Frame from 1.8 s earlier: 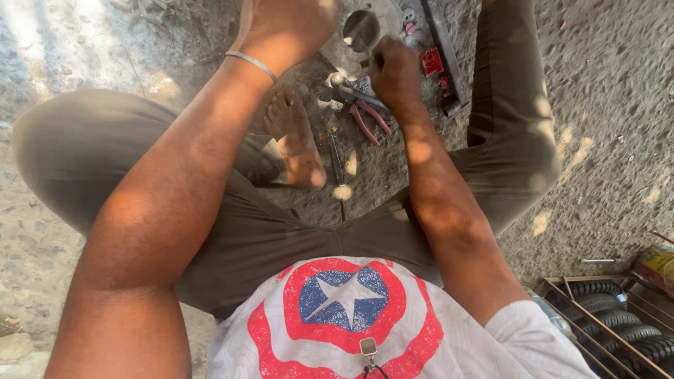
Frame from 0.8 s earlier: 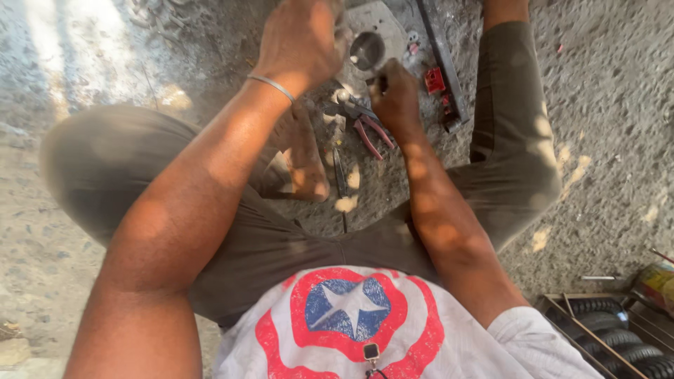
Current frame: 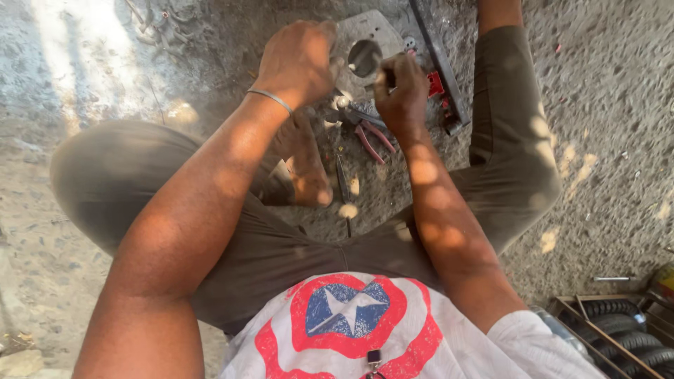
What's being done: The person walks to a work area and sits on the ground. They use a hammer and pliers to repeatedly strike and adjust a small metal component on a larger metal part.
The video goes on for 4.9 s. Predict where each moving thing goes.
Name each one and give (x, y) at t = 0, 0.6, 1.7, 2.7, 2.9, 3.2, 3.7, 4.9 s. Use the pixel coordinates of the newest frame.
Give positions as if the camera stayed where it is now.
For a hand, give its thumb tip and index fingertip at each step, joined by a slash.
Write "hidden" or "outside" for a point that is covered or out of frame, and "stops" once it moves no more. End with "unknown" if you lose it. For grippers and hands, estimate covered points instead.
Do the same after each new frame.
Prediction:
small metal pin: hidden hidden hidden (368, 62) (366, 66) (369, 50) (370, 77) hidden
left hand: (334, 61)/(326, 43) (333, 72)/(331, 56) (325, 77)/(329, 59) (366, 68)/(361, 61) (366, 75)/(361, 62) (350, 59)/(349, 41) (346, 51)/(335, 33) (337, 70)/(330, 51)
right hand: (384, 76)/(386, 75) (377, 79)/(379, 83) (380, 78)/(383, 78) (366, 79)/(367, 66) (363, 74)/(367, 65) (377, 68)/(380, 60) (381, 79)/(385, 80) (377, 79)/(381, 79)

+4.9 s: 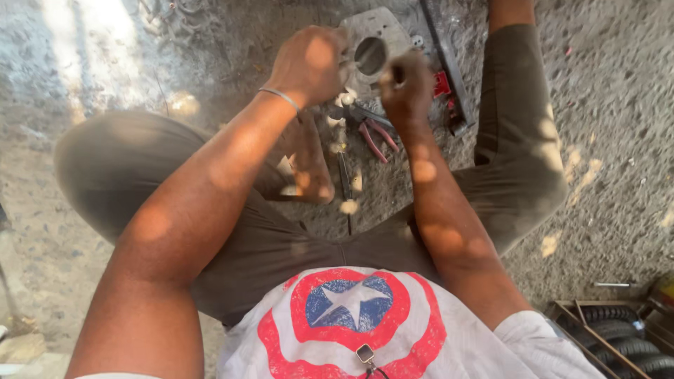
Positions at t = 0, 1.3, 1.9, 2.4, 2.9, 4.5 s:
small metal pin: hidden hidden (369, 54) (366, 58) (377, 77) outside
left hand: (343, 66)/(337, 47) (344, 72)/(339, 58) (370, 67)/(373, 55) (364, 71)/(360, 61) unknown
right hand: (383, 76)/(388, 77) (382, 77)/(387, 78) (365, 66)/(377, 71) (369, 67)/(376, 56) (382, 75)/(385, 76) (367, 141)/(367, 124)

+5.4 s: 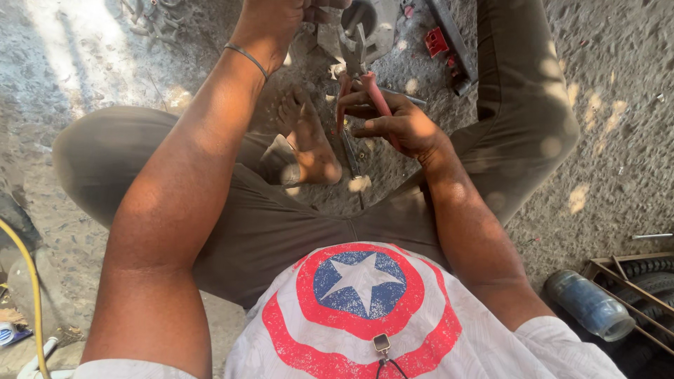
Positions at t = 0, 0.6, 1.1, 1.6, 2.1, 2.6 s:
red-handled pliers: (357, 78) (377, 61) (379, 56) (344, 78) (349, 79) (342, 71)
small metal pin: hidden hidden (312, 35) outside (326, 1) outside
left hand: outside (358, 55)/(358, 58) (319, 36)/(314, 35) outside outside outside
right hand: (370, 128)/(350, 95) (387, 116)/(375, 107) (387, 111)/(372, 94) (350, 126)/(335, 110) (360, 109)/(344, 116) (333, 101)/(348, 107)

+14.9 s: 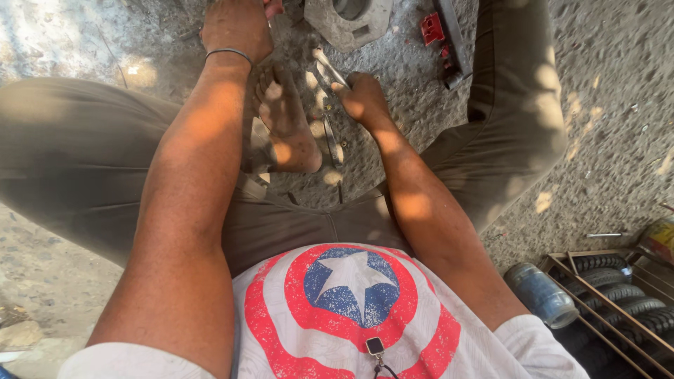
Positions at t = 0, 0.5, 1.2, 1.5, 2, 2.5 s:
metal-handled hammer: (336, 75) (435, 10) (349, 13) (425, 7) (450, 4) outside
right hand: (336, 86)/(347, 95) (400, 44)/(389, 47) (355, 23)/(351, 36) (376, 17)/(367, 12) (394, 18)/(385, 15) (398, 13)/(385, 6)

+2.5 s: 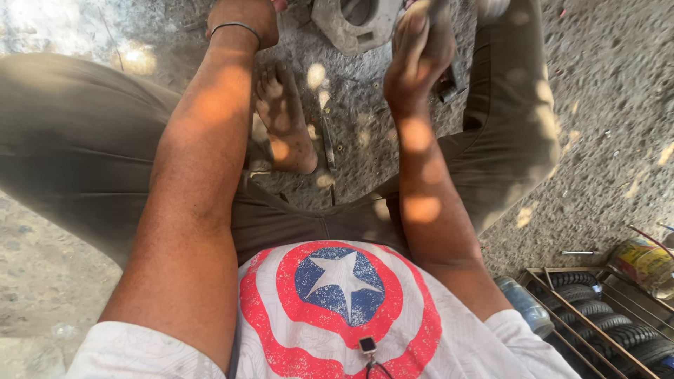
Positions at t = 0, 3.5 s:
metal-handled hammer: (439, 11) (398, 14)
right hand: (400, 25)/(387, 19) (388, 11)/(384, 40)

